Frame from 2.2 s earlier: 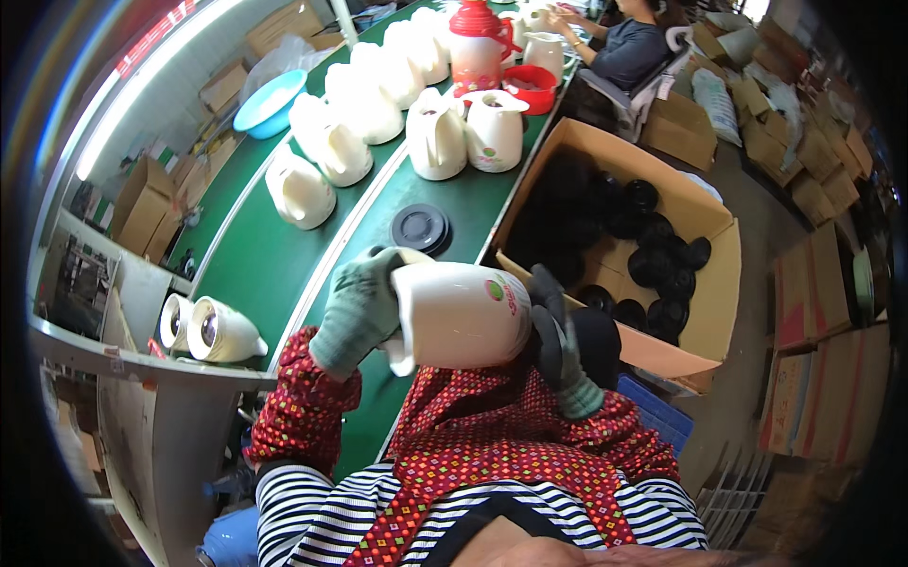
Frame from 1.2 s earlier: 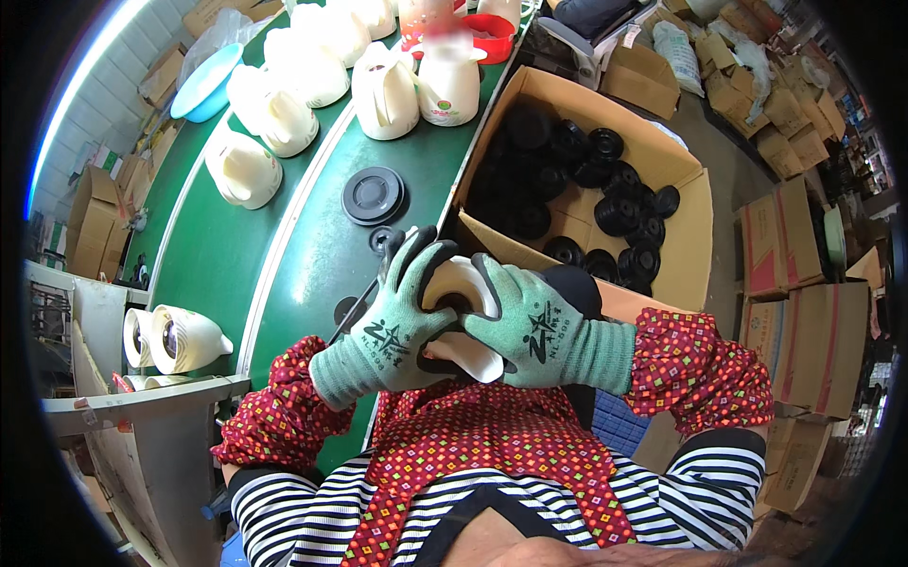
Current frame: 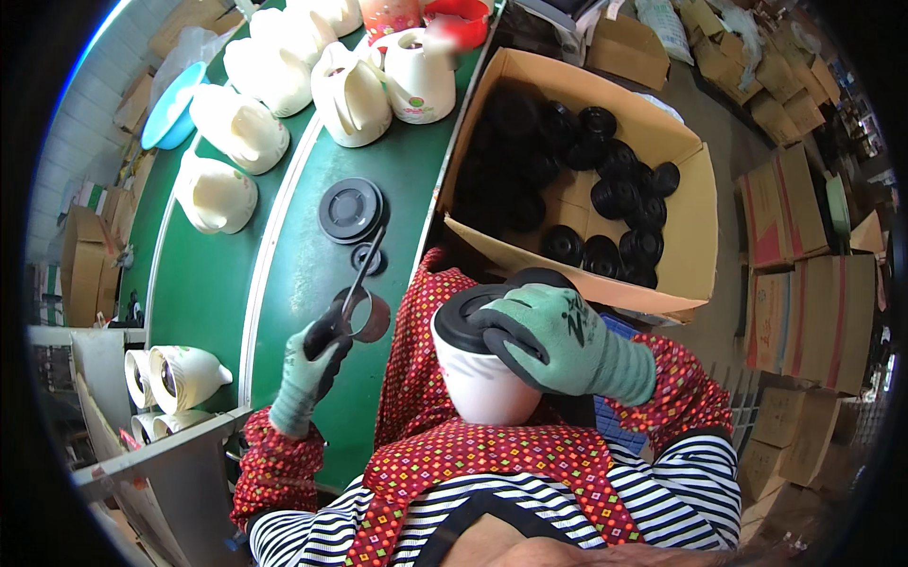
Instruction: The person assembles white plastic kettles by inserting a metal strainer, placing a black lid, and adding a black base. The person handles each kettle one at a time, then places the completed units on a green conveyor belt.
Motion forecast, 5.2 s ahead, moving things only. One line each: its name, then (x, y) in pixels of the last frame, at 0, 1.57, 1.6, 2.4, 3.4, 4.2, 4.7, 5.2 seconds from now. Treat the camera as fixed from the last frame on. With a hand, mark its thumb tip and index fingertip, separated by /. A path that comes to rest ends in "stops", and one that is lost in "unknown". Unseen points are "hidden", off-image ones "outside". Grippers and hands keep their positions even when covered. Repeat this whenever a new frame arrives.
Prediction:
white plastic kettle: (485, 366) (475, 337) (475, 337) (435, 273) (190, 230) stops
white plastic kettle: (186, 377) (186, 377) (186, 377) (186, 377) (186, 377) (322, 291) (367, 326) (301, 347)
black round kettle base: (478, 318) (471, 329) (469, 328) (518, 197) hidden hidden hidden hidden
metal socket wrench with bar handle: (362, 309) (482, 289) (479, 285) (345, 324) stops
left hand: (347, 345)/(342, 311) (470, 234)/(485, 229) (473, 232)/(488, 226) (379, 378)/(331, 316) (205, 325)/(156, 333) (325, 379)/(306, 338) (344, 338)/(347, 295) (297, 365)/(287, 336)
right hand: (497, 347)/(487, 321) (491, 337)/(498, 275) (485, 335)/(496, 275) (502, 169)/(494, 188) (375, 302)/(369, 293) (330, 271)/(322, 248) (409, 280)/(393, 274) (354, 246)/(336, 199)

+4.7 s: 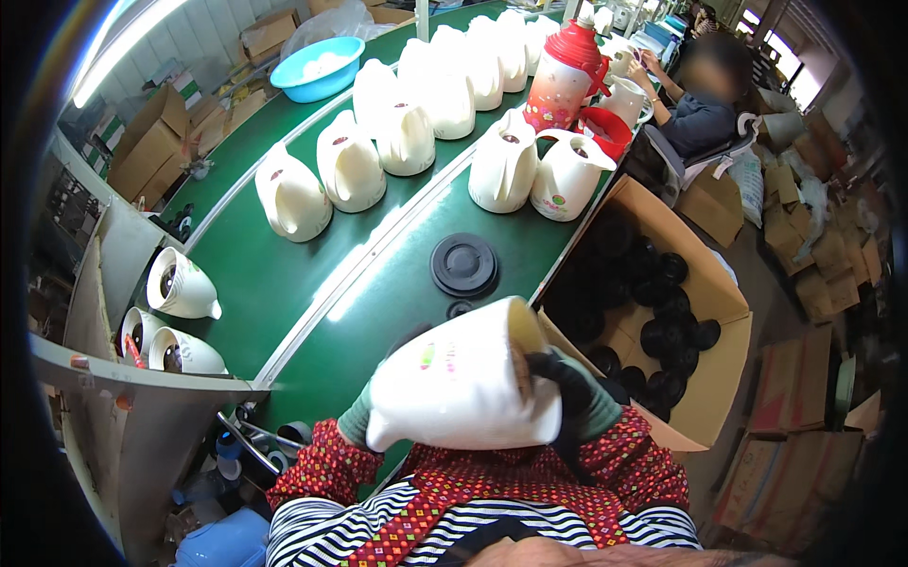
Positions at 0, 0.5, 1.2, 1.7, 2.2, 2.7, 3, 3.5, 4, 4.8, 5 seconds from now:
white plastic kettle: (461, 380) (358, 360) (456, 388) (503, 404) (507, 411) (501, 408) (494, 437) (530, 403) (525, 428) (542, 432) (550, 432)
black round kettle base: (464, 265) (457, 264) (538, 380) (582, 395) (594, 407) (580, 410) (571, 451) (630, 425) hidden hidden hidden
left hand: (428, 379)/(438, 340) (360, 381)/(355, 347) (454, 385)/(460, 348) (439, 360)/(428, 316) (466, 384)/(451, 317) (466, 373)/(467, 325) (504, 417)/(524, 371) (482, 390)/(480, 347) (511, 398)/(525, 340) (509, 474)/(544, 436) (516, 470)/(547, 429)
right hand: (531, 360)/(505, 345) (444, 294)/(444, 244) (524, 434)/(541, 336) (555, 379)/(537, 347) (590, 385)/(576, 340) (583, 366)/(538, 359) (554, 533)/(550, 464) (616, 451)/(636, 377) (534, 473)/(546, 417) (535, 469)/(532, 436) (544, 468)/(543, 432)

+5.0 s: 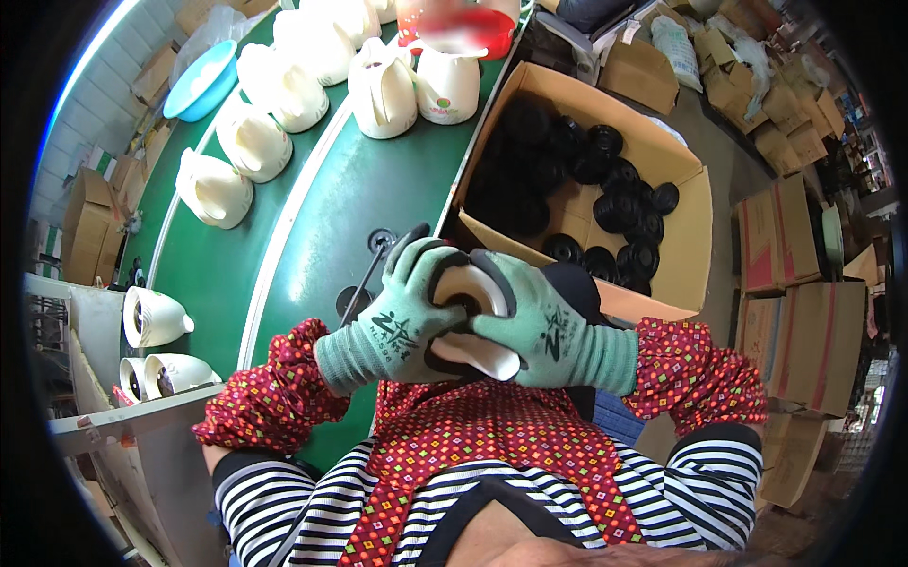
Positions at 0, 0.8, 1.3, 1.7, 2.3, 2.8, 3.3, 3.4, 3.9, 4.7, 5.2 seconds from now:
white plastic kettle: (471, 312) (504, 343) (502, 329) (502, 329) (502, 329) (502, 329) (490, 313) (472, 276) (230, 269) (186, 212) (190, 210)
black round kettle base: hidden (510, 284) (514, 277) (516, 284) (518, 293) (507, 285) (501, 263) (535, 218) hidden hidden hidden
metal socket wrench with bar handle: (353, 301) (354, 303) (460, 220) (519, 221) (522, 253) (490, 240) (377, 276) stops
left hand: (455, 363)/(466, 310) (358, 339)/(332, 286) (411, 282)/(425, 233) (580, 305)/(603, 269) (458, 233)/(452, 196) (412, 218)/(409, 267) (354, 312)/(349, 305) (354, 313)/(324, 287) (216, 324)/(220, 312) (227, 196)/(208, 184) (546, 197)/(543, 172)
right hand: (483, 353)/(460, 313) (490, 302)/(516, 279) (489, 233)/(460, 186) (493, 237)/(474, 246) (529, 282)/(516, 237) (525, 280)/(513, 208) (512, 299)/(527, 259) (533, 213)/(538, 211) (358, 240)/(350, 233) (597, 213)/(589, 219) (567, 180)/(558, 196)

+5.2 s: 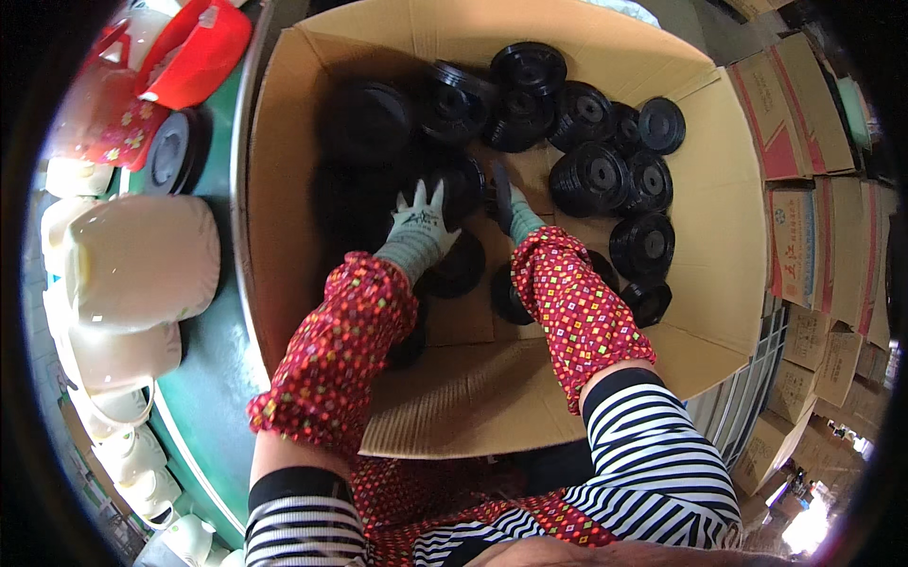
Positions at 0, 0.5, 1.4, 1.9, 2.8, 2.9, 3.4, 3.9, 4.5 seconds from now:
white plastic kettle: (195, 559) (195, 559) (195, 559) (195, 559) (195, 559) (195, 559) (180, 531) (201, 564) outside
black round kettle base: hidden hidden hidden hidden (206, 455) (206, 474) (211, 457) (207, 474) (207, 474)
stack of black round bases: (457, 187) (438, 185) (450, 270) (455, 245) (234, 466) (232, 482) (229, 465) (227, 506) (227, 506)
left hand: (459, 233)/(437, 182) (447, 234)/(429, 181) (466, 328)/(436, 266) (487, 334)/(413, 252) (224, 481)/(214, 449) (239, 522)/(251, 490) (182, 518)/(175, 518) (204, 555)/(194, 552) outside
right hand: (486, 161)/(484, 180) (447, 173)/(477, 171) (463, 226)/(448, 248) (512, 190)/(485, 188) (260, 471)/(196, 442) (265, 479)/(203, 447) (260, 478)/(203, 441) outside outside

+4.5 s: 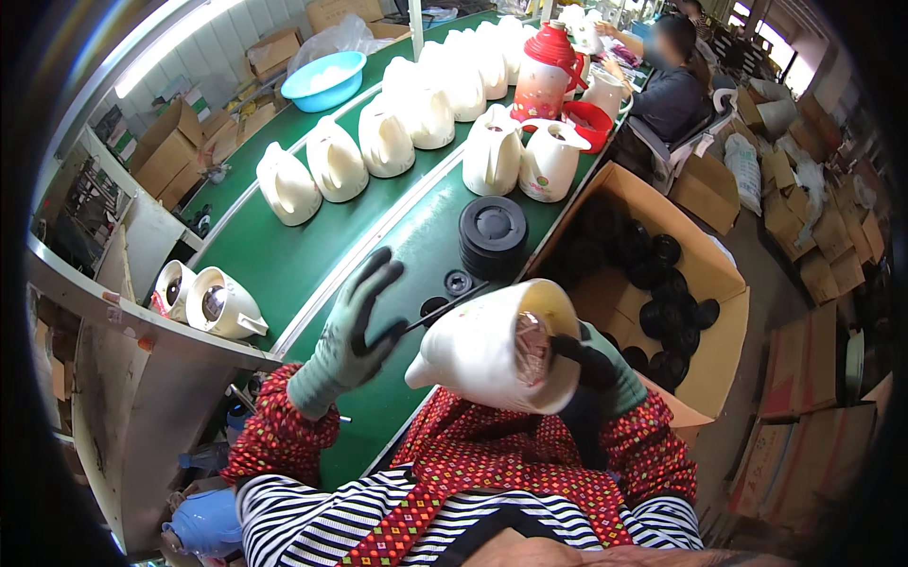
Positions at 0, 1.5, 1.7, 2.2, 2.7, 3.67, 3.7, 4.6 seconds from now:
white plastic kettle: (497, 349) (471, 343) (494, 361) (517, 369) (514, 384) (505, 354) (502, 355) (515, 360)
black round kettle base: (492, 224) (537, 345) (558, 361) (568, 372) (563, 373) (575, 356) (574, 358) hidden
left hand: (406, 334)/(397, 268) (461, 339)/(482, 326) (479, 350)/(495, 335) (451, 342)/(460, 312) (468, 333)/(492, 305) (463, 352)/(467, 331) (454, 344)/(457, 321) (472, 400)/(509, 358)
right hand: (554, 341)/(536, 318) (527, 390)/(541, 304) (550, 403)/(567, 320) (560, 427)/(591, 318) (548, 434)/(593, 320) (564, 376)/(566, 317) (572, 359)/(573, 309) (515, 428)/(519, 362)

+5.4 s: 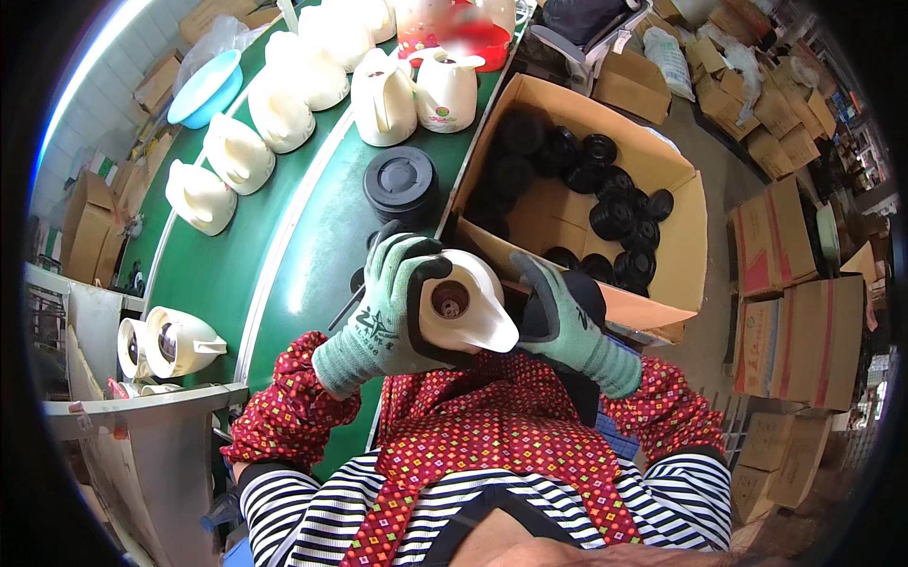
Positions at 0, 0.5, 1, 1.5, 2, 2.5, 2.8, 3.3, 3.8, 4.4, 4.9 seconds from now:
white plastic kettle: (461, 302) (526, 298) (504, 346) (509, 339) (509, 339) (509, 339) (509, 339) (509, 339) (516, 326) (473, 264) (248, 213)
black round kettle base: hidden (596, 271) (504, 294) (532, 280) (522, 291) (512, 302) (507, 308) (497, 307) (525, 276) (551, 202) hidden
metal socket wrench with bar handle: (359, 289) (359, 289) (370, 295) (516, 235) (538, 251) (519, 259) (503, 268) (500, 272) (439, 238) (368, 322) (368, 322)
left hand: (464, 352)/(448, 263) (439, 375)/(408, 299) (359, 315)/(359, 290) (479, 270)/(495, 221) (632, 315)/(625, 272) (531, 313)/(567, 258) (439, 266)/(449, 213) (483, 248)/(491, 230) (408, 239)/(409, 218) (403, 365)/(370, 294) (244, 230)/(247, 233)
right hand: (509, 343)/(518, 256) (575, 253)/(568, 251) (515, 310)/(518, 296) (496, 226)/(501, 222) (482, 261)/(481, 267) (490, 266)/(484, 251) (514, 298)/(504, 247) (526, 308)/(522, 231) (547, 314)/(543, 238) (548, 190)/(526, 202) (410, 314)/(396, 284)

